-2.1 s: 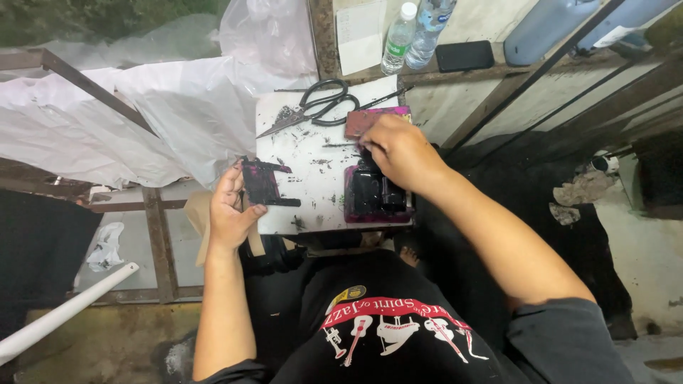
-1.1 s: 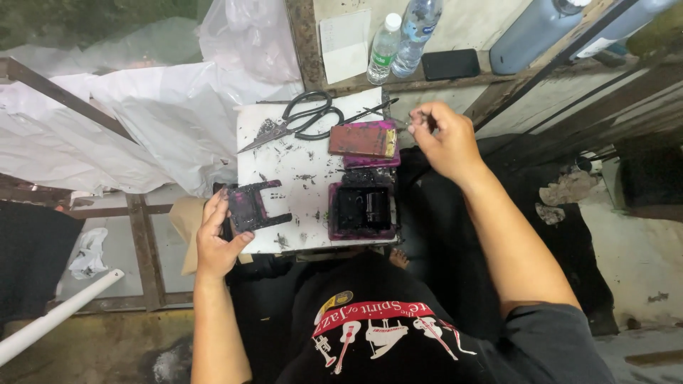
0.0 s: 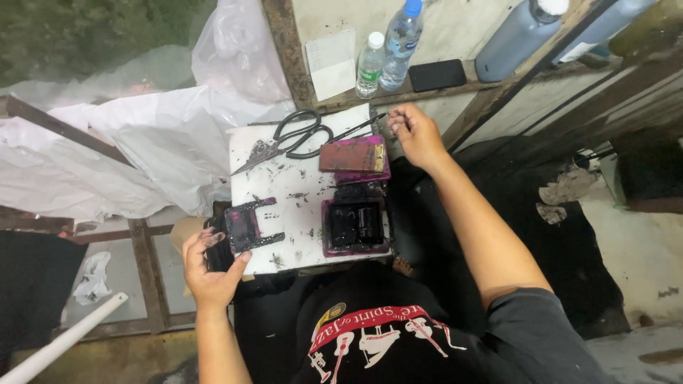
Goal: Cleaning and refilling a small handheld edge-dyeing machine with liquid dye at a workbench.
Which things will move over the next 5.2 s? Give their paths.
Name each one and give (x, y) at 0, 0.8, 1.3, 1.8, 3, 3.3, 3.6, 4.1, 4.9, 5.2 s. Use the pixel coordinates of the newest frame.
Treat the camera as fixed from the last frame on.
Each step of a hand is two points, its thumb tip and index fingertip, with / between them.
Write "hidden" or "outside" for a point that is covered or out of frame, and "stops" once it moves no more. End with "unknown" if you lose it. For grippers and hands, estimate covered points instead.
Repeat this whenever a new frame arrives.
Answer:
blue plastic dye bottle: (518, 41) (518, 41) (516, 30) (515, 32) (518, 116) (547, 153) (532, 184) (440, 230) (413, 222) (406, 223)
white bottle cap: (551, 5) (551, 5) (539, 2) outside (555, 92) (598, 132) (555, 153) (390, 231) (361, 227) (352, 232)
left hand: (247, 252)/(215, 241) (210, 271)/(215, 253) unknown
right hand: (397, 126)/(391, 115) (493, 84)/(516, 81) (494, 33)/(548, 44) (500, 34)/(558, 37) (495, 125)/(544, 107) (525, 167)/(585, 150) (498, 204)/(570, 165) (430, 250)/(436, 184) (403, 242)/(405, 189) (401, 244)/(396, 192)

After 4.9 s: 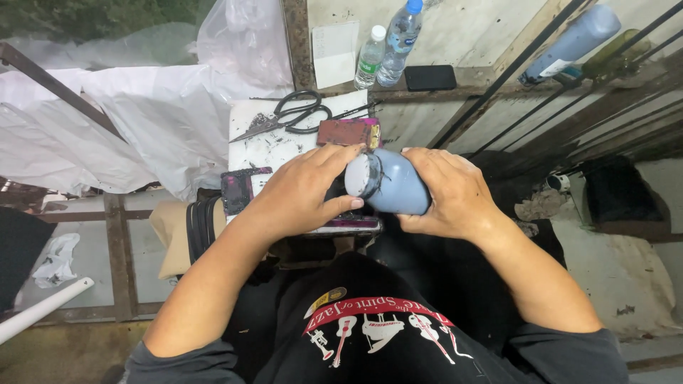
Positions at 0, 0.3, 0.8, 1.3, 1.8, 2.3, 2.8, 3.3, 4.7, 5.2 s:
blue plastic dye bottle: (406, 183) (399, 185) (396, 184) (399, 183) (400, 182) (397, 179) (398, 176) (411, 171) (393, 143) (393, 142)
white bottle cap: (362, 175) (355, 180) (348, 179) (345, 183) (345, 181) (342, 182) (339, 179) (315, 169) (308, 176) (307, 176)
left hand: (359, 202)/(358, 149) (355, 210)/(355, 156) (349, 203)/(336, 165) (349, 177)/(320, 194) (345, 191)/(327, 183) (333, 168)/(330, 174) (324, 175)/(327, 169) (317, 184)/(306, 151) (313, 189)/(301, 171) (312, 190)/(300, 169)
right hand: (394, 209)/(400, 157) (392, 211)/(392, 159) (390, 210)/(384, 159) (390, 207)/(383, 159) (392, 208)/(384, 158) (389, 207)/(381, 156) (385, 205)/(381, 153) (396, 201)/(381, 153) (368, 168)/(348, 167) (368, 168)/(350, 168)

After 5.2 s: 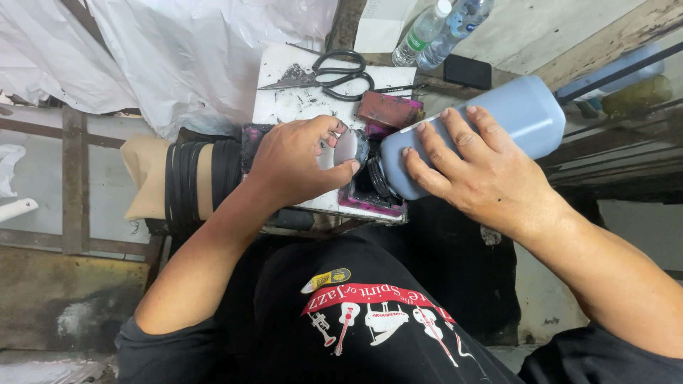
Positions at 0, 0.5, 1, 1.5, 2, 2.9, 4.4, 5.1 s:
blue plastic dye bottle: (470, 137) (473, 140) (477, 141) (475, 147) (479, 145) (463, 144) (433, 178) (432, 177)
white bottle cap: (348, 148) (350, 149) (353, 152) (357, 154) (357, 155) (352, 154) (380, 133) (377, 149)
left hand: (352, 165)/(340, 138) (353, 168)/(341, 138) (355, 172)/(343, 138) (358, 175)/(347, 137) (358, 177)/(347, 140) (354, 177)/(343, 138) (385, 151)/(363, 122) (383, 164)/(362, 139)
right hand: (430, 157)/(413, 153) (433, 155)/(418, 151) (434, 151)/(424, 147) (442, 183)/(428, 144) (434, 165)/(428, 146) (430, 159)/(411, 150) (413, 206)/(440, 155) (408, 203)/(440, 156)

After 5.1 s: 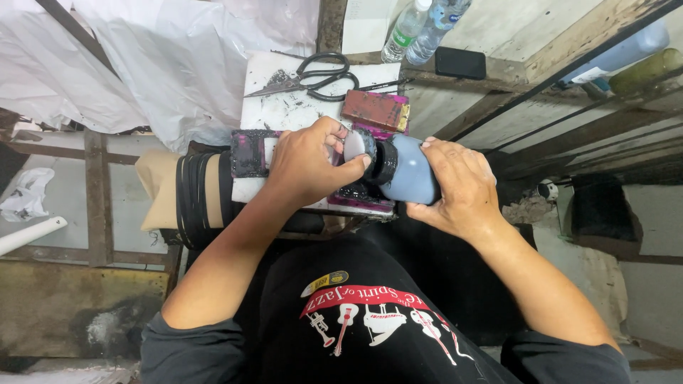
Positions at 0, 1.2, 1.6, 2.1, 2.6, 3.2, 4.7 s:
blue plastic dye bottle: (416, 171) (411, 184) (410, 184) (409, 184) (407, 183) (421, 190) (424, 196)
white bottle cap: (359, 147) (344, 149) (342, 149) (339, 152) (347, 161) (347, 165) (355, 158)
left hand: (364, 161)/(344, 138) (350, 162)/(325, 143) (344, 164)/(321, 144) (352, 161)/(320, 149) (358, 166)/(328, 155) (356, 181)/(327, 157) (364, 180)/(332, 148)
right hand: (395, 199)/(422, 150) (395, 211)/(426, 161) (394, 211)/(427, 163) (395, 212)/(429, 165) (392, 210)/(424, 164) (412, 211)/(435, 152) (416, 215)/(430, 156)

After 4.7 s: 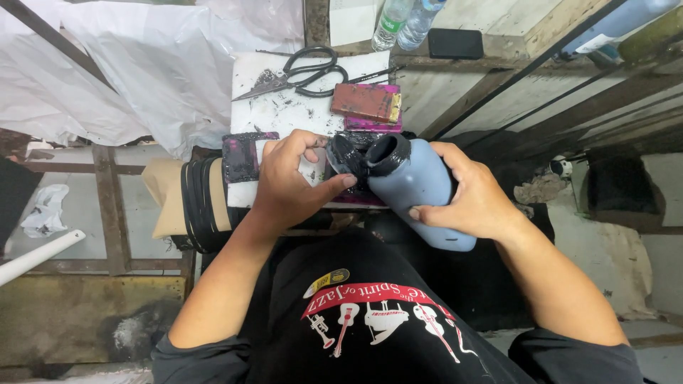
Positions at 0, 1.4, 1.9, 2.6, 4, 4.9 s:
blue plastic dye bottle: (419, 189) (414, 167) (414, 165) (408, 171) (398, 171) (402, 171)
white bottle cap: (344, 157) (335, 146) (346, 152) (362, 155) stops
left hand: (354, 179)/(320, 148) (335, 169)/(316, 131) (355, 177)/(328, 140) (364, 172)/(351, 134) (360, 162)/(353, 129) (359, 174)/(362, 137)
right hand: (412, 209)/(422, 147) (405, 199)/(414, 132) (406, 198)/(417, 129) (403, 205)/(406, 139) (398, 209)/(401, 142) (397, 209)/(402, 141)

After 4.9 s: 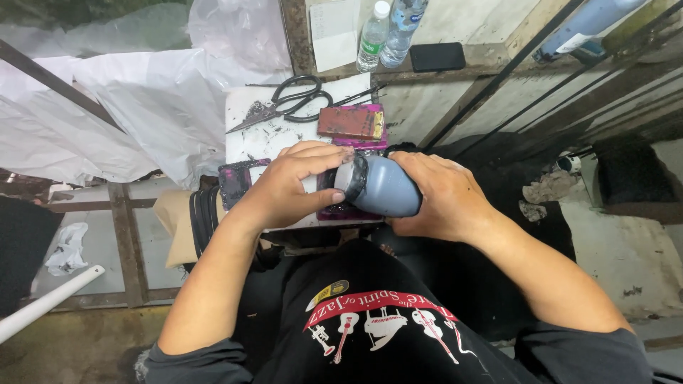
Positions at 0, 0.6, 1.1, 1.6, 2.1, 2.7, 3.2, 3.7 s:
blue plastic dye bottle: (388, 187) (388, 185) (387, 186) (389, 186) (399, 187) (534, 152) (503, 125) (493, 96)
white bottle cap: (350, 176) (350, 175) (349, 177) (351, 175) (363, 173) (560, 108) (528, 82) (514, 57)
left hand: (347, 193)/(348, 158) (351, 188)/(343, 157) (348, 194)/(343, 156) (349, 196)/(345, 154) (346, 201)/(351, 147) (253, 192)/(232, 152) (230, 209)/(209, 177) (218, 217)/(195, 189)
right hand: (388, 224)/(386, 159) (388, 223)/(386, 157) (387, 223)/(385, 157) (386, 225)/(386, 157) (396, 228)/(403, 158) (520, 164)/(571, 130) (494, 128)/(535, 110) (482, 100)/(520, 82)

